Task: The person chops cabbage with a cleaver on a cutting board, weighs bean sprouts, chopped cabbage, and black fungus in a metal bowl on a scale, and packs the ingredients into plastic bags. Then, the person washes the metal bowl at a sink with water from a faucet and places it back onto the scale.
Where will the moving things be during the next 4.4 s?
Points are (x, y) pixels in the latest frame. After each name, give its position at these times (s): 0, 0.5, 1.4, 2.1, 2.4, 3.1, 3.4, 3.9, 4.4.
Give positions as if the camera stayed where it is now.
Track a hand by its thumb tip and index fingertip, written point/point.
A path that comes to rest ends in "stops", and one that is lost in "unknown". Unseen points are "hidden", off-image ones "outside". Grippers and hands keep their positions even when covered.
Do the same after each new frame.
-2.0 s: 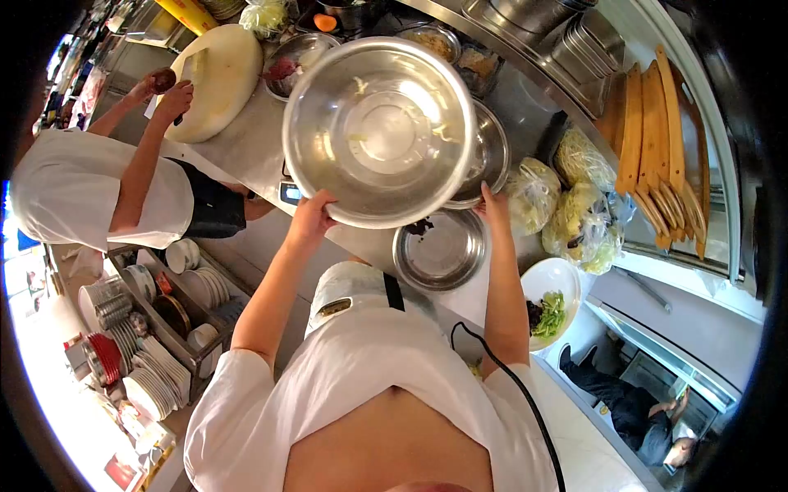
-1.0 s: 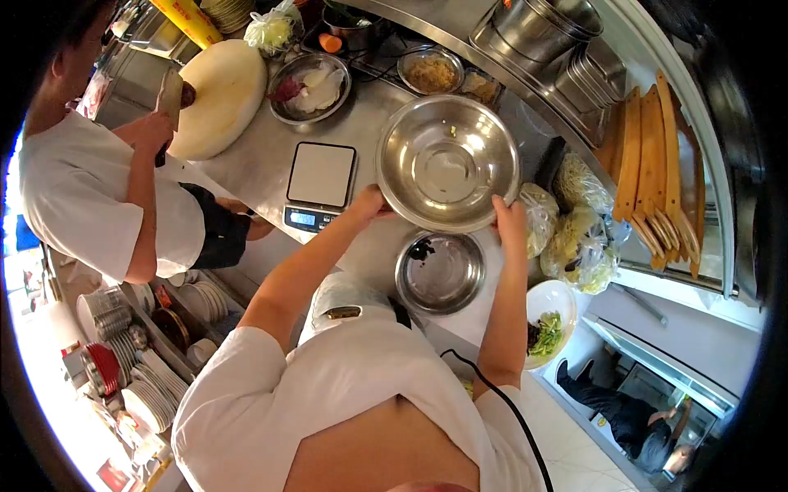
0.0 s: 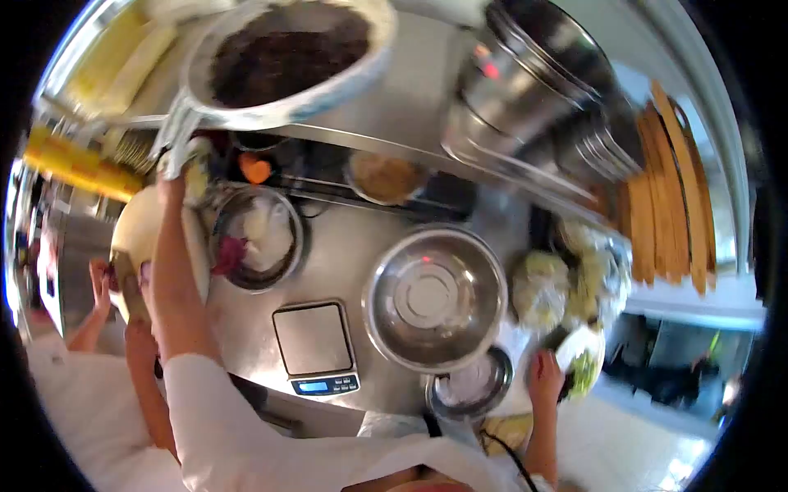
large stainless steel bowl: (435, 299) (435, 299) (435, 299) (435, 299) (435, 299) (441, 301) (433, 289) (434, 290) (498, 372)
plastic bag of chopped cabbage: (193, 172) (181, 206) (599, 348) (557, 301) stops
left hand: (184, 163)/(170, 159) (138, 179)/(135, 179) (612, 345)/(614, 347) (542, 348)/(539, 334) (395, 353)/(391, 356) (386, 332)/(371, 347) (378, 312)/(360, 328) (373, 310)/(371, 310) (437, 417)/(435, 401)
right hand: (538, 356)/(539, 357) (544, 356)/(544, 355) outside (666, 475)/(664, 477) (647, 458)/(640, 458) (597, 460)/(591, 461) (581, 459)/(576, 460) (578, 442)/(572, 444) (604, 402)/(595, 401)

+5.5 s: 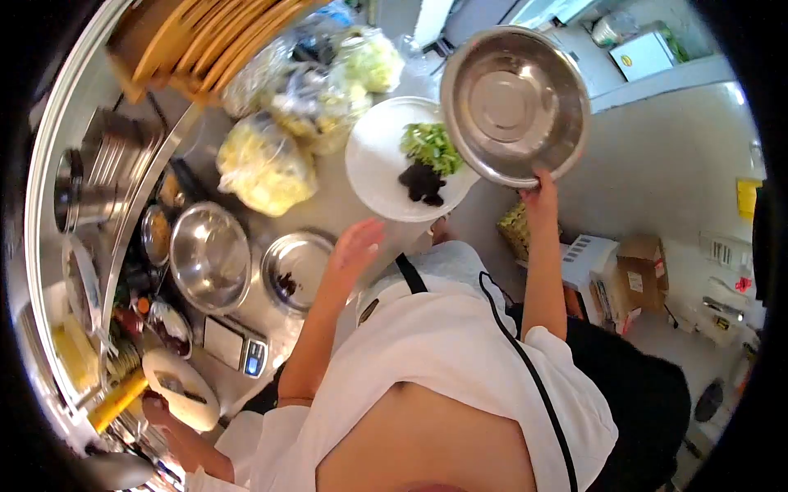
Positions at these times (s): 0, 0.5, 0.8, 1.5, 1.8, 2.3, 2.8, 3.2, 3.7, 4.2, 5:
large stainless steel bowl: (515, 107) (531, 49) (564, 44) (595, 30) (620, 37) (638, 50) (674, 113) (682, 152) (684, 160) (683, 158) (691, 176)
left hand: (376, 247)/(376, 219) (525, 96)/(511, 92) (537, 66)/(527, 61) outside/(557, 3) (606, 16)/(597, 19) (622, 38)/(622, 40) (665, 96)/(665, 99) (676, 134)/(675, 136) (673, 146)/(671, 148) (668, 146)/(665, 146) (692, 172)/(691, 179)
right hand: (539, 167)/(535, 165) (559, 91)/(556, 92) (566, 67)/(562, 65) (588, 43)/(584, 42) (623, 56)/(615, 55) (651, 72)/(643, 71) (666, 164)/(661, 172) (669, 181)/(669, 191) (675, 172)/(666, 174) (679, 154)/(675, 158) (669, 166)/(667, 170)

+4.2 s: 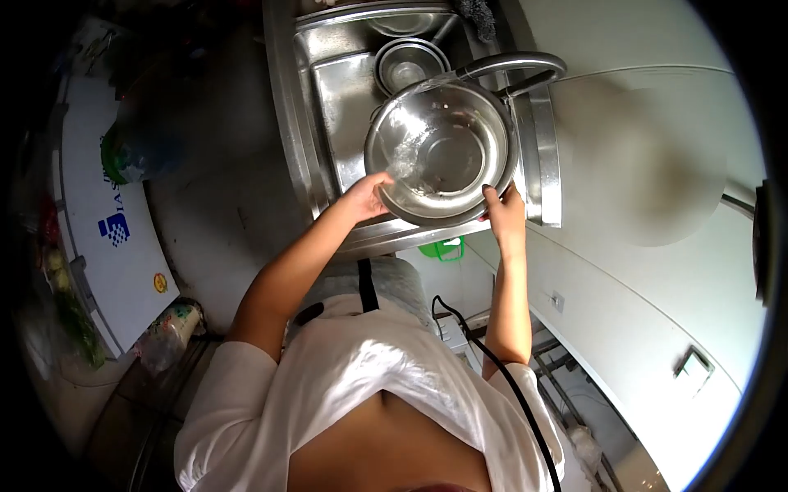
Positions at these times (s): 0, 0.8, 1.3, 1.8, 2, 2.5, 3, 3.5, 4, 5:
large stainless steel bowl: (441, 153) (448, 91) (430, 137) (428, 102) (409, 91) (409, 43) (402, 77) (334, 269) (459, 363) (595, 368)
left hand: (391, 180)/(397, 183) (403, 80)/(396, 57) (369, 142)/(373, 137) (377, 104)/(377, 83) (378, 98)/(390, 74) (366, 98)/(389, 71) (356, 148)/(384, 129) (276, 318)/(283, 321) (424, 370)/(439, 354) (598, 363)/(605, 358)
right hand: (487, 188)/(492, 180) (459, 147)/(464, 141) (475, 175)/(492, 162) (464, 152)/(480, 143) (424, 146)/(429, 140) (507, 107)/(504, 99) (507, 129)/(493, 126) (532, 336)/(519, 308) (491, 394)/(497, 391) (576, 387)/(572, 379)

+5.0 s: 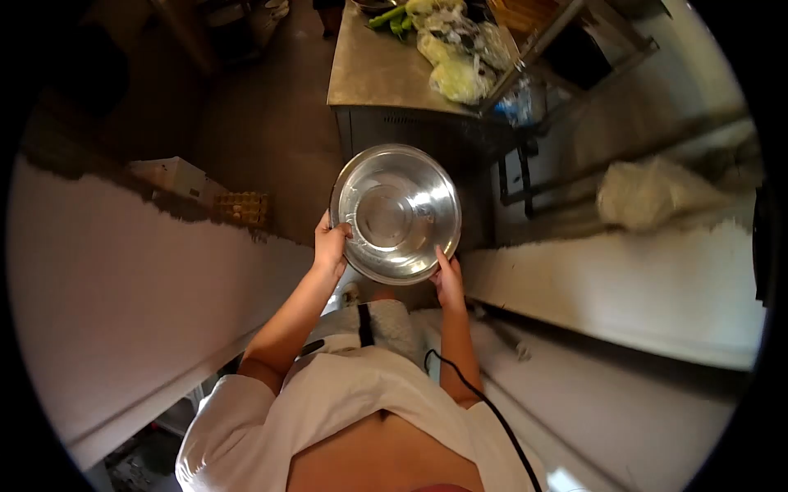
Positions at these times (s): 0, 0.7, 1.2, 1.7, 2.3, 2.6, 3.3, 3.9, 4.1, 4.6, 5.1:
large stainless steel bowl: (395, 214) (305, 68) (225, 61) (238, 27) (259, 2) (264, 3) (252, 6) outside (342, 0) (389, 40) (390, 39)
digital kitchen scale: hidden outside outside outside outside outside outside (350, 42) stops
left hand: (348, 235)/(349, 210) (271, 96)/(269, 96) (202, 81)/(201, 86) (214, 41)/(213, 42) (241, 3)/(241, 4) (243, 3)/(240, 5) (225, 13)/(225, 12) outside outside (363, 18)/(370, 18) (236, 71)/(235, 80)
right hand: (440, 251)/(435, 246) (402, 86)/(398, 90) (308, 112)/(325, 131) outside outside outside outside (384, 62)/(383, 76) (374, 73)/(376, 81) (338, 78)/(339, 84) (285, 93)/(287, 102)

